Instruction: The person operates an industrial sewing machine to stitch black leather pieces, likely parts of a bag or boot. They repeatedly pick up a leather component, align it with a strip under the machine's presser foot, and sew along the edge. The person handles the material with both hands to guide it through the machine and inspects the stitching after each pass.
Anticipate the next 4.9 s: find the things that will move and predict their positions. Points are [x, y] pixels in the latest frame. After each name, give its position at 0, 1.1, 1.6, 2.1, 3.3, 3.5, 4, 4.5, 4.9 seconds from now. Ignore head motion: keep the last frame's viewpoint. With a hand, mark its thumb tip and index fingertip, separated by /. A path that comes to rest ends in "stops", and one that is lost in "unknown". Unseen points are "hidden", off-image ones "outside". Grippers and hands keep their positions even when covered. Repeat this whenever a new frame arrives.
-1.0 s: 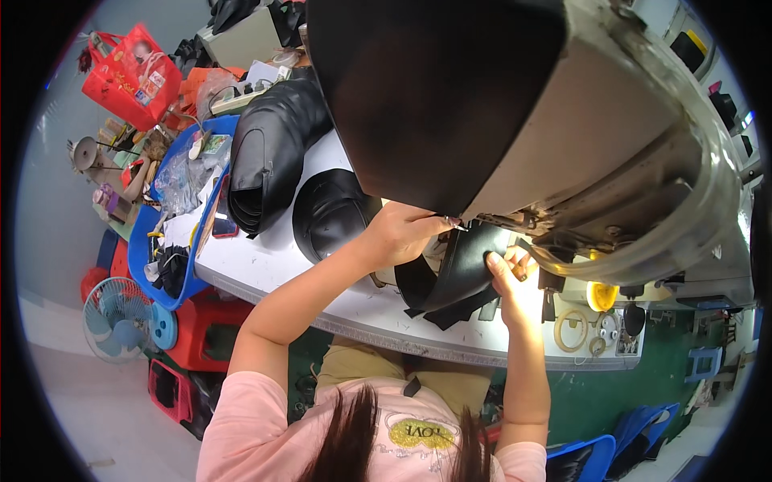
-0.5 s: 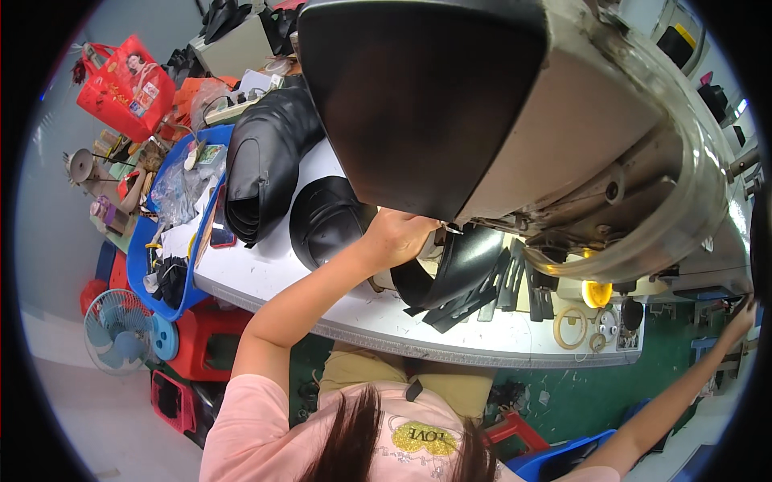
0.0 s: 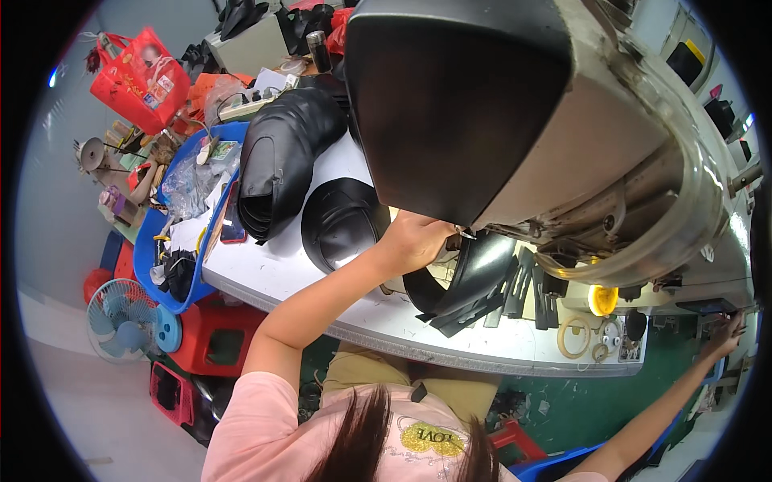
black leather shoe upper: [468, 275] [472, 281] [467, 278] [466, 272] [330, 286] [350, 232] [339, 222] stops
black leather shoe upper: [273, 181] [273, 181] [273, 181] [273, 181] [273, 181] [273, 181] [274, 175] [300, 259] [382, 286]
black slotted leather strip: [540, 301] [540, 301] [540, 301] [540, 301] [540, 301] [540, 301] [540, 301] [536, 293] [533, 287]
small metal thread snips: hidden hidden hidden hidden [470, 296] [481, 296] [555, 295] [538, 277] [526, 265]
left hand: [452, 226]/[458, 227] [452, 243]/[462, 240] [450, 243]/[462, 238] [447, 232]/[459, 235] [320, 252]/[325, 236] [345, 231]/[356, 210] [244, 181]/[251, 188] [259, 291]/[260, 257] [367, 295]/[369, 276]
right hand: [731, 316]/[729, 308] [634, 337]/[631, 324] [748, 301]/[747, 298] unknown

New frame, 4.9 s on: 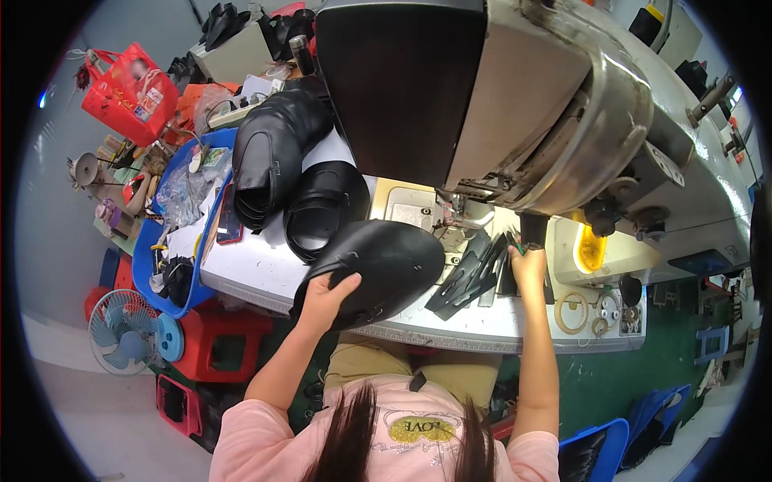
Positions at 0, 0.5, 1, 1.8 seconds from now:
black leather shoe upper: [374, 271] [408, 292] [430, 275] [417, 275]
black slotted leather strip: [523, 262] [518, 255] [430, 340] [403, 332]
small metal thread snips: [516, 245] [531, 249] [467, 324] [494, 270]
left hand: [360, 281]/[361, 264] [384, 298]/[394, 303] [423, 292]/[428, 313] [429, 296]/[433, 291]
right hand: [511, 251]/[519, 241] [522, 246]/[530, 246] [447, 312]/[450, 320] [481, 283]/[491, 269]

